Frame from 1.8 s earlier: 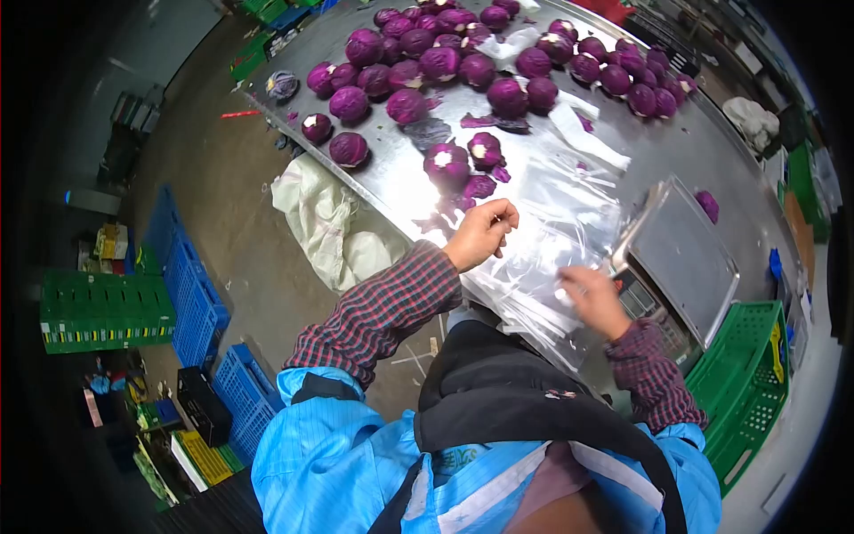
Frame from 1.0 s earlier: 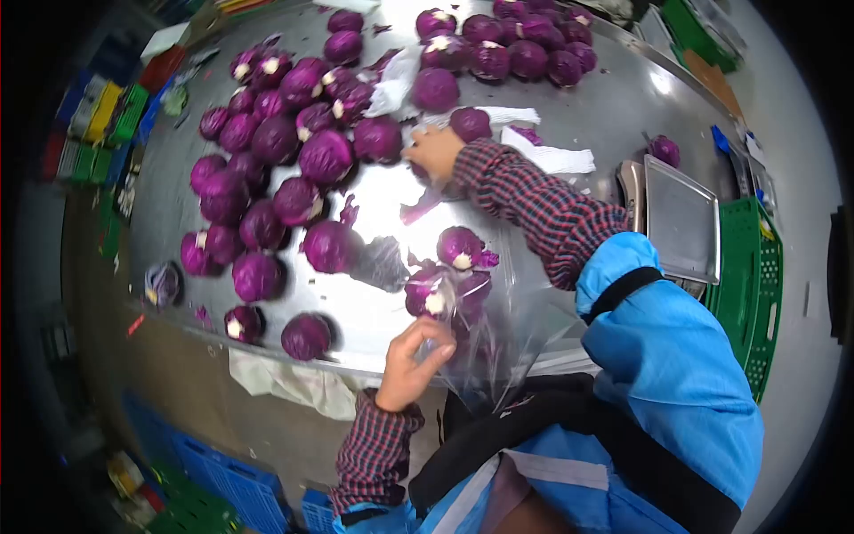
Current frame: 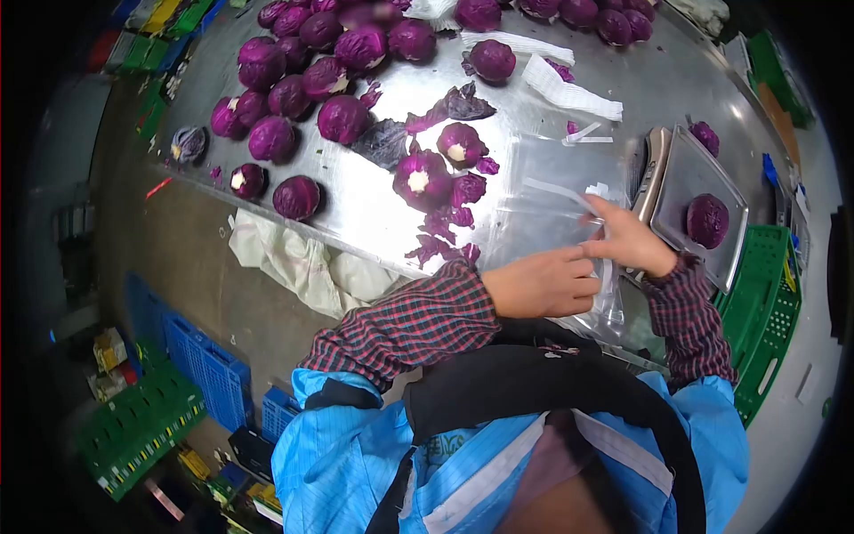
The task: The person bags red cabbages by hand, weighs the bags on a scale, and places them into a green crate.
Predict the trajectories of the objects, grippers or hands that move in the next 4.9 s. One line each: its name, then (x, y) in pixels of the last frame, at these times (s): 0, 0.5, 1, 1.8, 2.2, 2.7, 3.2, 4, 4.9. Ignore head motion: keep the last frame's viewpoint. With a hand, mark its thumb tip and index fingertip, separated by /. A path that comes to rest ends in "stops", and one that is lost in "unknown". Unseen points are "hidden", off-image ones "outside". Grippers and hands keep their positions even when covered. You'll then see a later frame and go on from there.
clear plastic bag: (567, 254) (518, 276) (466, 246) (562, 274) (569, 292) (595, 266) (614, 249) (652, 223) (546, 208)
red cabbage: (706, 220) (706, 220) (706, 220) (706, 220) (706, 220) (706, 220) (706, 220) (705, 214) (562, 164)
red cabbage: (492, 61) (492, 61) (493, 59) (570, 197) (535, 239) (548, 238) (541, 178) (510, 164) (510, 164)
left hand: (568, 304)/(568, 301) (497, 281)/(491, 263) (444, 274)/(452, 240) (534, 242)/(577, 226) (561, 250)/(592, 224) (568, 280)/(572, 268) (601, 313)/(605, 311) (650, 233)/(659, 229) (506, 272)/(497, 260)
right hand: (586, 244)/(579, 202) (547, 262)/(539, 225) (496, 76)/(511, 43) (635, 258)/(655, 193) (628, 334)/(649, 260) (612, 273)/(609, 232) (605, 196)/(582, 186) (709, 224)/(719, 195) (543, 198)/(569, 165)

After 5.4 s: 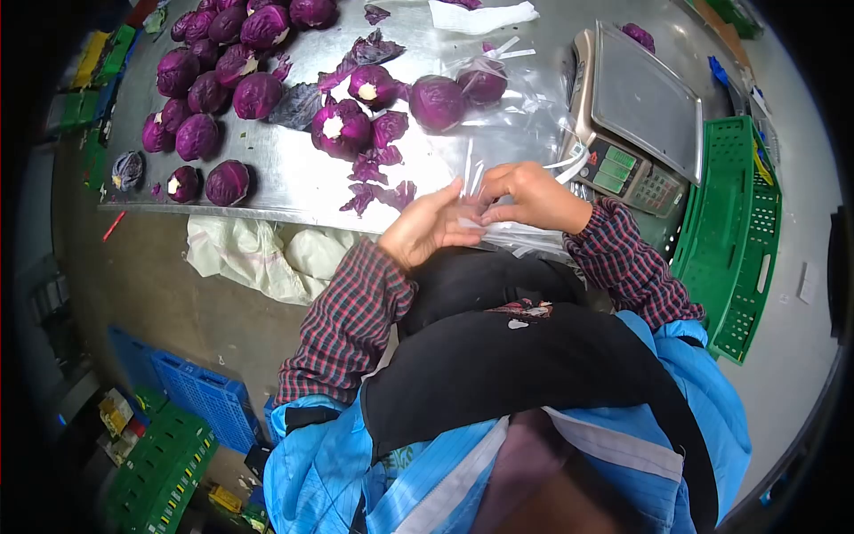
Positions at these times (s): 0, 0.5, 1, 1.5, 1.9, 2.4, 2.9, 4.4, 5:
clear plastic bag: (470, 140) (477, 138) (469, 131) (475, 126) (471, 120) (466, 121) (475, 113) (482, 181) (771, 173)
red cabbage: (482, 81) (482, 81) (482, 81) (482, 81) (482, 81) (482, 81) (482, 81) (502, 195) (705, 189)
red cabbage: (436, 103) (436, 103) (436, 103) (436, 103) (436, 103) (436, 103) (436, 103) (417, 195) (614, 82)
left hand: (459, 181)/(475, 204) (467, 184)/(481, 193) (469, 177)/(481, 188) (461, 172)/(469, 181) (467, 167)/(476, 176) (459, 161)/(466, 172) (446, 166)/(429, 134) (443, 118)/(455, 134) (786, 158)/(765, 132)
right hand: (489, 222)/(486, 207) (479, 228)/(480, 209) (593, 282)/(605, 270) (474, 225)/(478, 211) (477, 215)/(478, 189) (537, 262)/(532, 245) (591, 133)/(582, 79) (515, 176)/(500, 155) (771, 210)/(752, 164)

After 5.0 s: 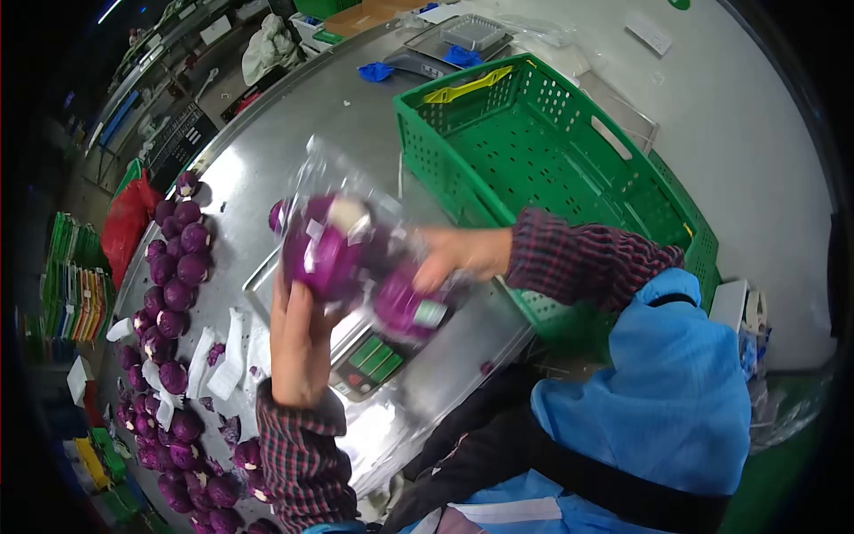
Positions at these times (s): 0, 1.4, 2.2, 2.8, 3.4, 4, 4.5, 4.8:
red cabbage: (279, 216) (287, 211) (349, 467) (313, 431) (290, 414) stops
red cabbage: hidden hidden (186, 279) (186, 279) (186, 279) (186, 288) (233, 471) (262, 480)
clear plastic bag: hidden (345, 439) (318, 448) (277, 449) (273, 443) (242, 439) (241, 443) (251, 473)
left hand: (298, 285)/(306, 239) (324, 455)/(319, 450) (307, 465)/(306, 463) (307, 495)/(303, 495) (261, 470)/(263, 467) (237, 461)/(226, 455) (228, 457)/(229, 452) (241, 484)/(237, 478)
right hand: (414, 287)/(365, 257) (275, 230)/(273, 205) (331, 493)/(319, 470) (289, 450)/(282, 459) (267, 475)/(276, 475) (197, 297)/(177, 278) (221, 447)/(231, 456) (254, 467)/(255, 461)

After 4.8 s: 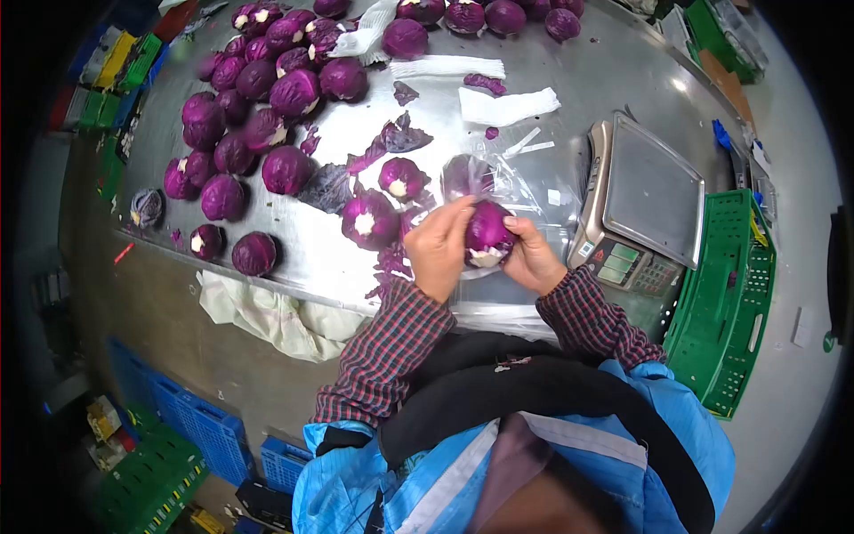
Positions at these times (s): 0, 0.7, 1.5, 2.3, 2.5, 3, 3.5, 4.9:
red cabbage: (467, 179) (467, 179) (467, 179) (467, 179) (467, 179) (452, 212) (500, 284) (582, 178)
red cabbage: (487, 232) (492, 198) (499, 202) (499, 202) (499, 202) (500, 189) (544, 298) (655, 246)
clear plastic bag: (494, 214) (487, 244) (492, 263) (487, 260) (489, 257) (488, 228) (526, 283) (642, 222)
left hand: (468, 207)/(470, 196) (462, 281)/(462, 272) (463, 304)/(475, 312) (456, 303)/(459, 309) (452, 313)/(454, 321) (451, 251)/(447, 245) (412, 244)/(413, 242) (636, 227)/(636, 172)
right hand: (506, 214)/(479, 204) (460, 228)/(492, 188) (481, 344)/(481, 325) (480, 352)/(484, 341) (634, 390)/(636, 386) (525, 232)/(510, 213) (569, 243)/(555, 266) (674, 244)/(656, 228)

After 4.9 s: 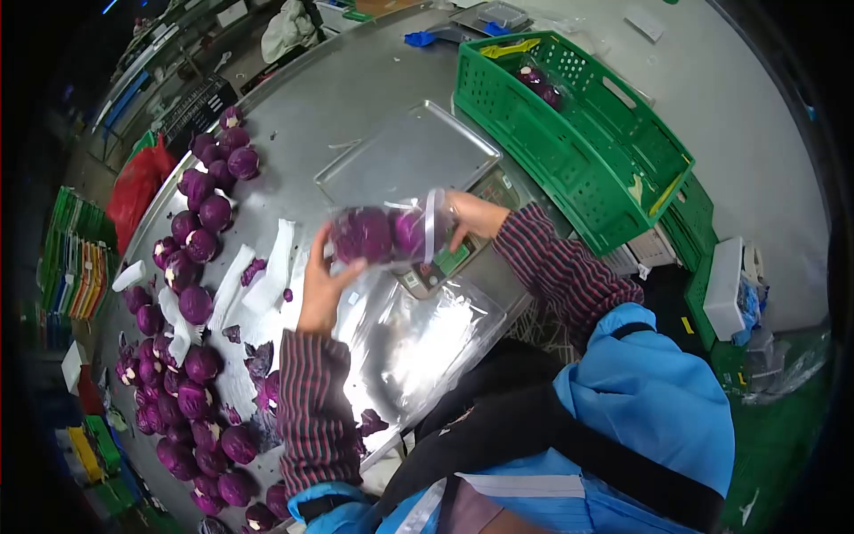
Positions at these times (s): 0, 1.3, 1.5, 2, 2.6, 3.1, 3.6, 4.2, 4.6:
red cabbage: (362, 235) (413, 195) (456, 170) (541, 96) hidden hidden hidden hidden hidden
red cabbage: (415, 230) (364, 184) (408, 139) (530, 77) hidden hidden hidden hidden hidden
clear plastic bag: (390, 231) (390, 189) (435, 149) (536, 87) hidden hidden hidden hidden hidden
red cabbage: hidden hidden hidden (188, 182) (188, 182) (188, 182) (192, 209) (202, 248) (209, 261)
red cabbage: hidden hidden hidden hidden (210, 157) (210, 157) (214, 184) (223, 225) (233, 238)
red cabbage: hidden hidden hidden (231, 143) (231, 143) (231, 143) (225, 160) (247, 219) (261, 226)
red cabbage: hidden hidden hidden (241, 163) (241, 163) (241, 163) (249, 169) (282, 215) (302, 206)
red cabbage: hidden hidden hidden (219, 175) (219, 175) (219, 175) (219, 188) (233, 255) (241, 268)
red cabbage: hidden hidden hidden (198, 192) (198, 192) (198, 192) (196, 204) (219, 282) (221, 298)
red cabbage: hidden hidden hidden (214, 213) (214, 213) (214, 213) (214, 219) (240, 282) hidden
red cabbage: hidden hidden hidden (199, 244) (199, 244) (199, 244) (203, 253) (216, 308) hidden
red cabbage: hidden hidden hidden (179, 267) (179, 267) (179, 267) (184, 288) (192, 315) (212, 333)
left hand: (366, 263)/(333, 223) (372, 202)/(346, 194) (402, 149)/(377, 134) (434, 190)/(429, 186) (210, 243)/(207, 235) (167, 195)/(158, 198) (186, 176)/(188, 175) (195, 236)/(195, 236) (196, 256)/(196, 249)
right hand: (425, 204)/(412, 208) (391, 191)/(361, 176) (431, 134)/(418, 148) (540, 74)/(528, 80) (454, 4)/(456, 1) (225, 119)/(231, 114) (206, 154)/(203, 154) (222, 214)/(211, 217) (232, 131)/(223, 109)

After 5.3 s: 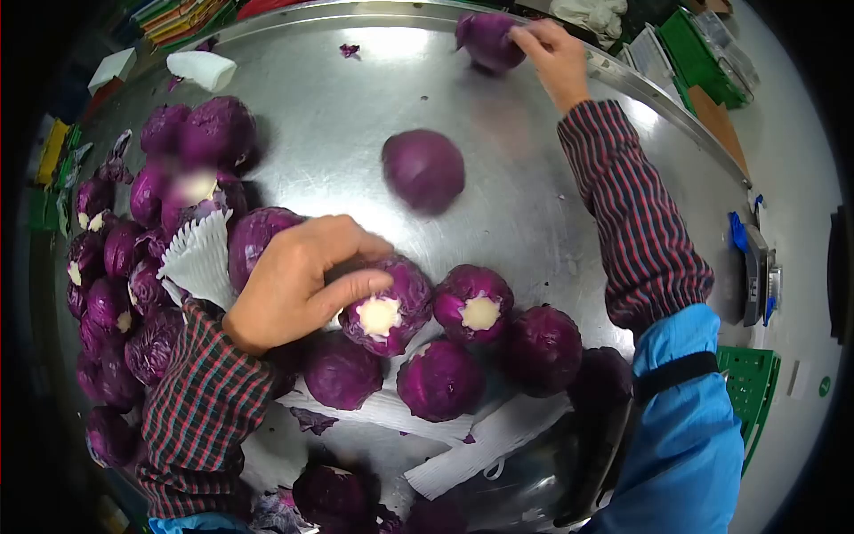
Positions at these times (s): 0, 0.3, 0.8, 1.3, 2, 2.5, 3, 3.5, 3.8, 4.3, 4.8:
red cabbage with loose leaf: (491, 41) (421, 129) (714, 367) (682, 448) (670, 463) (675, 474) (691, 478) (679, 509) (679, 509) (679, 509) (676, 492)
red cabbage: (423, 170) (366, 197) (365, 208) (365, 208) (365, 208) (365, 208) (365, 208) (365, 208) (365, 208) (365, 208) hidden
left hand: (379, 283)/(378, 255) (373, 241)/(371, 189) (300, 444)/(293, 404) outside outside outside/(656, 532) (680, 486)/(698, 477) outside outside outside outside
right hand: (509, 40)/(513, 21) (412, 157)/(396, 111) (747, 390)/(724, 304) (708, 442)/(699, 424) (708, 442)/(713, 421) (710, 458)/(713, 441) (724, 460)/(722, 453) outside outside outside (662, 502)/(698, 472)

